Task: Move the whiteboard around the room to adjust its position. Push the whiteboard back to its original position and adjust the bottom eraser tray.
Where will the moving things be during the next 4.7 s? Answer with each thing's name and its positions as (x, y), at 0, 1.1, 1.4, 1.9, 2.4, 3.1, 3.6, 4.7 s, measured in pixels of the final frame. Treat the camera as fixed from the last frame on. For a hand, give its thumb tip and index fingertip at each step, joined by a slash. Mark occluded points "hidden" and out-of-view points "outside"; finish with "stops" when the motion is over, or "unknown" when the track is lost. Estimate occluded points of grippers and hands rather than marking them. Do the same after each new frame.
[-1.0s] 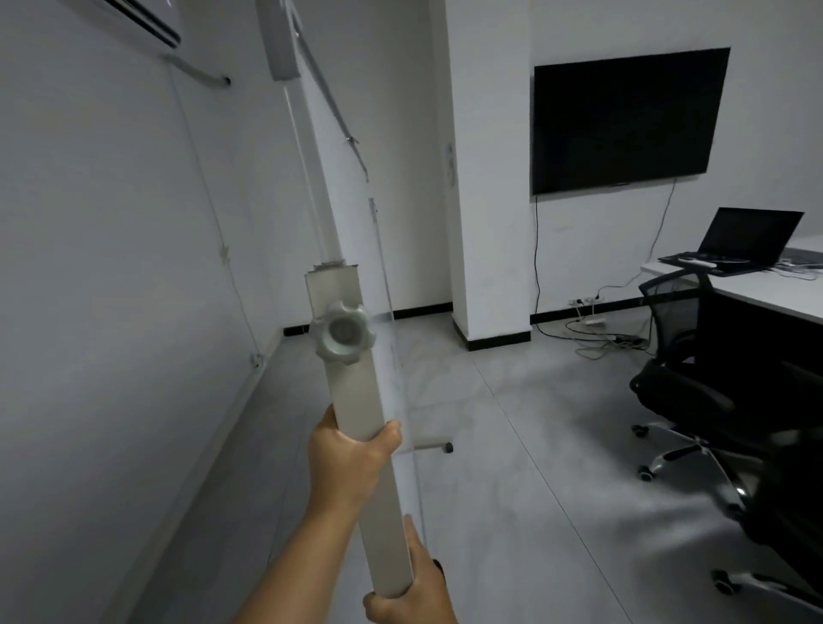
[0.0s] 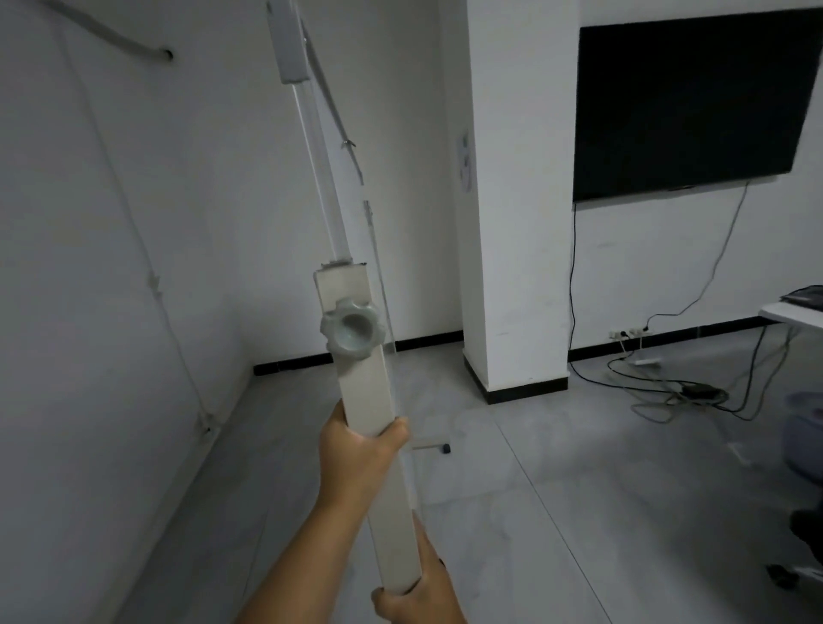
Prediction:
whiteboard on wheeled stand: (360, 322) (369, 248) (359, 243) (338, 240) (304, 241) (287, 245) (265, 249) (244, 251)
left hand: (405, 417)/(392, 412) (384, 272)/(377, 271) (370, 266)/(363, 260) (342, 259)/(335, 256) (299, 261)/(293, 256) (270, 260)/(265, 256) (235, 258)/(237, 256) (223, 258)/(221, 255)
right hand: (371, 594)/(404, 505) (369, 343)/(391, 327) (357, 328)/(378, 317) (328, 311)/(352, 302) (283, 305)/(314, 300) (259, 302)/(282, 290) (234, 299)/(256, 291) (220, 298)/(234, 282)

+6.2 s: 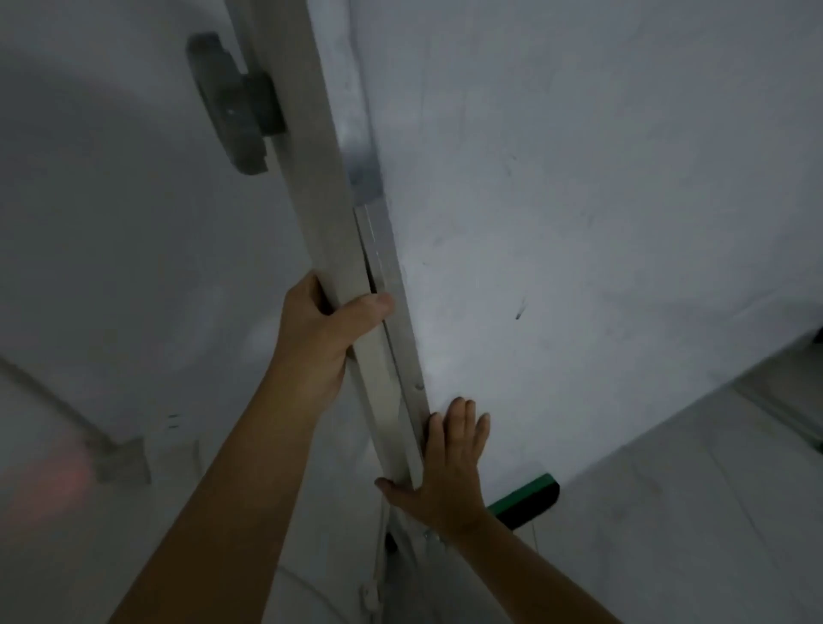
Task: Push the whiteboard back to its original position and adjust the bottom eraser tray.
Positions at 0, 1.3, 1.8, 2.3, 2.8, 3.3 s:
whiteboard on wheeled stand: (566, 219) (474, 367) (451, 381) (457, 359) (610, 124) outside
left hand: (389, 306)/(383, 278) (452, 521)/(396, 515) (425, 546)/(367, 538) (440, 541)/(361, 532) unknown
right hand: (371, 460)/(426, 387) (563, 474)/(538, 481) (523, 500)/(505, 502) (535, 499)/(536, 504) (623, 255)/(588, 214) unknown

